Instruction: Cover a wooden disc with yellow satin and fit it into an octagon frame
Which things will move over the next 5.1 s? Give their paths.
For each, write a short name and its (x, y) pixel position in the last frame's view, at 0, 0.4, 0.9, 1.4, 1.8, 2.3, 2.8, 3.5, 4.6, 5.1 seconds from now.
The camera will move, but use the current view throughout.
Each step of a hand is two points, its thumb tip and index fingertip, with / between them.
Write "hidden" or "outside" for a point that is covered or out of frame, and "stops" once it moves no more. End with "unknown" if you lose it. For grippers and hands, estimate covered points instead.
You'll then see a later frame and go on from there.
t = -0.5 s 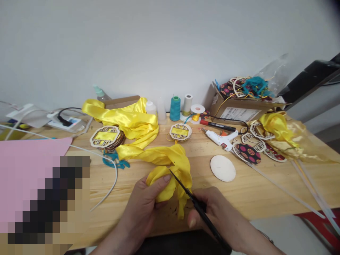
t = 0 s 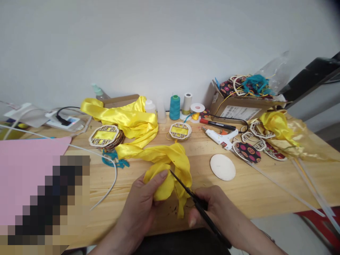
black scissors: (198, 203) (199, 206) (200, 206) (200, 203) (201, 207) (200, 205) (199, 205) (200, 205) (254, 177) (261, 176)
round yellow satin piece: (160, 181) (161, 183) (163, 185) (162, 183) (163, 185) (164, 188) (164, 188) (166, 191) (156, 175) (159, 171)
pale wooden disc: (223, 167) (223, 167) (223, 167) (223, 167) (223, 167) (223, 167) (223, 167) (223, 167) (223, 167) (217, 160)
left hand: (171, 172)/(170, 169) (171, 172)/(172, 170) (172, 174)/(173, 173) (172, 172)/(171, 170) (173, 173)/(174, 172) (175, 176)/(175, 177) (174, 177)/(174, 176) (176, 181)/(177, 180) (155, 166)/(157, 162) (154, 165)/(156, 162)
right hand: (185, 217)/(191, 222) (182, 224)/(188, 221) (183, 221)/(188, 222) (184, 219)/(191, 223) (185, 218)/(186, 223) (184, 220)/(194, 226) (184, 221)/(192, 226) (186, 220)/(194, 225) (256, 182)/(260, 185) (222, 170)/(212, 169)

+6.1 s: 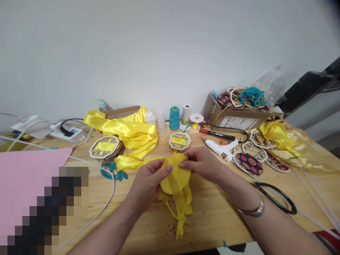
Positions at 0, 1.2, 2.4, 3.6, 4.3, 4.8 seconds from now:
round yellow satin piece: (175, 174) (146, 163) (140, 161) (142, 162) stops
large yellow satin cloth: (180, 193) (177, 179) (127, 151) stops
octagon lattice frame with yellow cord loop: (180, 141) (180, 141) (177, 141) (178, 139) (182, 147) (173, 179)
left hand: (172, 164)/(177, 162) (143, 158)/(144, 149) (136, 156)/(136, 150) (138, 158)/(137, 153) stops
right hand: (180, 165)/(183, 167) (175, 180)/(176, 169) (173, 150)/(182, 130) (175, 147)/(180, 130) (181, 158)/(183, 135) (175, 194)/(177, 158)

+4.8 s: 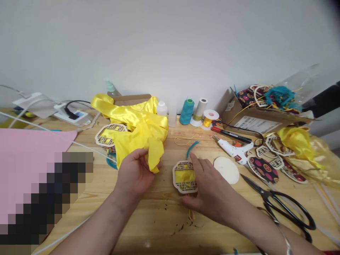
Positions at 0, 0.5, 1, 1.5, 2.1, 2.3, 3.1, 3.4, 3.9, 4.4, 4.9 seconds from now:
black scissors: (274, 200) (274, 200) (274, 200) (274, 200) (274, 200) (274, 200) (274, 200) (271, 198) (272, 199) (283, 193) (222, 168)
round yellow satin piece: (155, 154) (158, 156) (171, 166) (187, 174) (191, 173) (188, 169) (177, 169) (170, 165) (170, 164) (169, 162) (167, 162)
pale wooden disc: (226, 171) (225, 168) (229, 163) stops
left hand: (151, 149)/(150, 146) (153, 152)/(154, 147) (169, 157)/(173, 152) (183, 173)/(191, 167) (188, 176)/(193, 167) (186, 170)/(189, 164) (183, 163)/(184, 162) (177, 158)/(176, 157) (176, 156)/(176, 156) (174, 155)/(175, 155) (173, 154)/(173, 153)
right hand: (185, 192)/(188, 154) (223, 177)/(218, 176) (203, 162)/(194, 165) (194, 166)/(198, 171) (199, 161)/(201, 168) (198, 161)/(201, 169) (202, 178)/(200, 184) (276, 199)/(268, 191) (282, 211)/(273, 199) (241, 191)/(252, 193) (199, 177)/(198, 168)

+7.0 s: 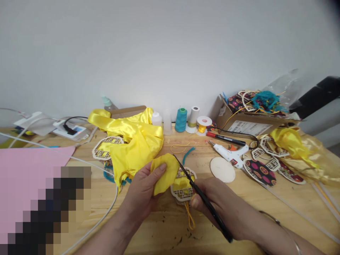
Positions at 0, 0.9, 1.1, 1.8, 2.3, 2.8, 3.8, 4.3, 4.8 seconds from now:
black scissors: (199, 192) (201, 191) (202, 191) (204, 189) (202, 188) (205, 187) (205, 189) (205, 190) (208, 179)
round yellow satin piece: (165, 172) (163, 172) (163, 172) (167, 177) (165, 177) stops
left hand: (170, 165)/(170, 164) (168, 164)/(169, 163) (170, 165)/(171, 164) (173, 169)/(176, 167) (172, 166)/(173, 168) (173, 169)/(175, 169) (175, 172)/(176, 175) stops
right hand: (184, 200)/(199, 213) (189, 199)/(202, 209) (189, 200)/(201, 209) (190, 199)/(202, 208) (189, 201)/(202, 205) (192, 197)/(204, 205) (191, 203)/(204, 205) (193, 202)/(204, 204) (193, 182)/(205, 189)

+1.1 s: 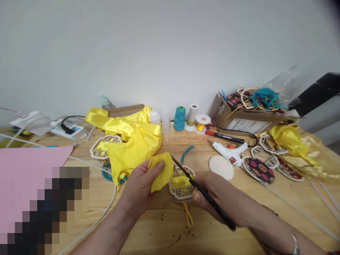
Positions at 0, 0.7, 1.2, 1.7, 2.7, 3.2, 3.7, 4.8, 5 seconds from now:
black scissors: (200, 189) (202, 188) (199, 186) (203, 186) (202, 187) (202, 188) (205, 177) (264, 193) (264, 193)
round yellow satin piece: (160, 171) (165, 176) (163, 175) (164, 176) (164, 178) (163, 178) (163, 178) (168, 165) (171, 167)
left hand: (168, 163)/(169, 163) (171, 167)/(174, 166) (170, 165)/(172, 167) (171, 167)/(173, 168) (173, 170)/(174, 173) (173, 170)/(173, 173) (173, 170)/(173, 172) (159, 160)/(165, 156) (163, 162)/(169, 156)
right hand: (187, 198)/(199, 207) (188, 198)/(200, 206) (186, 199)/(200, 204) (189, 195)/(202, 203) (188, 201)/(202, 203) (191, 200)/(202, 202) (191, 181)/(203, 187) (237, 181)/(232, 177) (183, 171)/(182, 174)

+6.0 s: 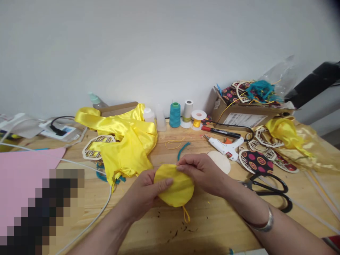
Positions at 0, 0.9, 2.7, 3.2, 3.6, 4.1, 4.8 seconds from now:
black scissors: (258, 187) (258, 187) hidden (195, 165) (194, 163) (194, 166) (197, 173)
round yellow satin piece: (174, 185) (173, 179) (160, 172) (165, 179) (164, 174) (165, 176) (155, 171)
left hand: (176, 180)/(181, 177) (177, 184)/(179, 176) (166, 167)/(162, 176) (171, 173)/(171, 176) (168, 165)/(169, 165) (174, 170)/(173, 170) (163, 163)/(161, 161)

